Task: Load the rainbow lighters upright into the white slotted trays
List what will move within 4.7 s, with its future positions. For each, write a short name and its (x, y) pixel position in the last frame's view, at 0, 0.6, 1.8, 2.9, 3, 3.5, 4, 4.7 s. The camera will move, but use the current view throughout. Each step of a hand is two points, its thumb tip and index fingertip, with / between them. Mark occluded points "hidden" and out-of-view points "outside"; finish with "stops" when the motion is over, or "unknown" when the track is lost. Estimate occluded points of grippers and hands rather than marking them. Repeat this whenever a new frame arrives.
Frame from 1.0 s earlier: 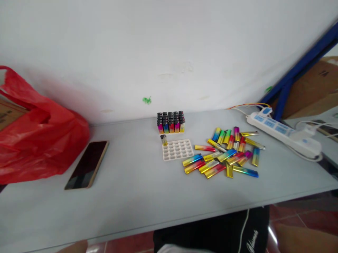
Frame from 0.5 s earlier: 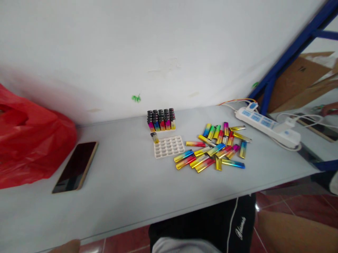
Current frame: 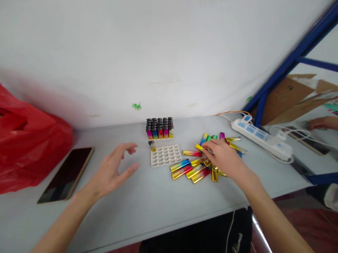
silver and gold lighter: (202, 150) (200, 136) (175, 143) (164, 149) (162, 148) (154, 143) stops
red and gold lighter: (193, 153) (193, 153) (193, 153) (193, 153) (193, 153) (193, 153) (188, 150) (173, 133)
left hand: (136, 163)/(137, 148) (157, 161)/(155, 147) stops
right hand: (206, 146)/(205, 147) (196, 139)/(195, 136) (167, 143)/(175, 150) (160, 143)/(167, 150) (160, 143)/(167, 151) (152, 148)/(160, 149) (189, 153)/(192, 150) (178, 131)/(179, 134)

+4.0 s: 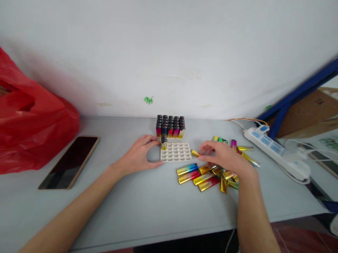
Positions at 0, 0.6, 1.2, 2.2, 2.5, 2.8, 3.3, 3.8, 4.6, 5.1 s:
red and gold lighter: (199, 155) (189, 136) hidden (185, 150) (183, 147) (174, 154) (166, 148) stops
blue and gold lighter: (215, 139) (215, 139) (215, 139) (215, 139) (215, 139) (215, 139) (215, 139) (215, 139) (197, 132) (188, 142)
right hand: (198, 157)/(201, 154) (192, 133)/(191, 136) unknown

